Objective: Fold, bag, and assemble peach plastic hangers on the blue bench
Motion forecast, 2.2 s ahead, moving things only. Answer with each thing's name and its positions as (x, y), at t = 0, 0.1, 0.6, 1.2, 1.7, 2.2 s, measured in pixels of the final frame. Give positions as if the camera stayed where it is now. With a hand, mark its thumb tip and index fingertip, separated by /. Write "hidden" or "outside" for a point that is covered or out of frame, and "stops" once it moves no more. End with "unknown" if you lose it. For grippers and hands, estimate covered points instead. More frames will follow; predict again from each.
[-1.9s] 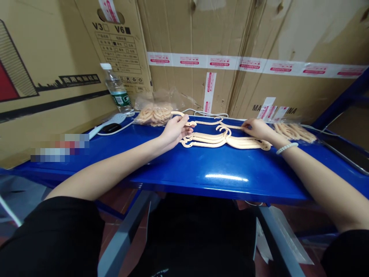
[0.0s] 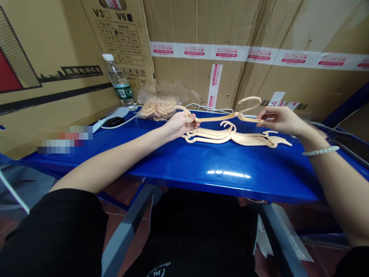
peach plastic hanger: (236, 115) (236, 115) (231, 107) (230, 109) (225, 141) (228, 137)
peach plastic hanger end piece: (185, 110) (185, 110) (178, 108) (177, 119) (174, 145) (183, 129)
left hand: (198, 116)/(193, 118) (197, 117)/(192, 118) (193, 114)/(189, 115) (222, 168)/(220, 166) (220, 169)/(219, 166) (216, 163)/(221, 156)
right hand: (254, 128)/(259, 122) (254, 129)/(259, 122) (252, 131)/(257, 123) (261, 131)/(261, 125) (259, 152)/(260, 148) (260, 149)/(261, 145)

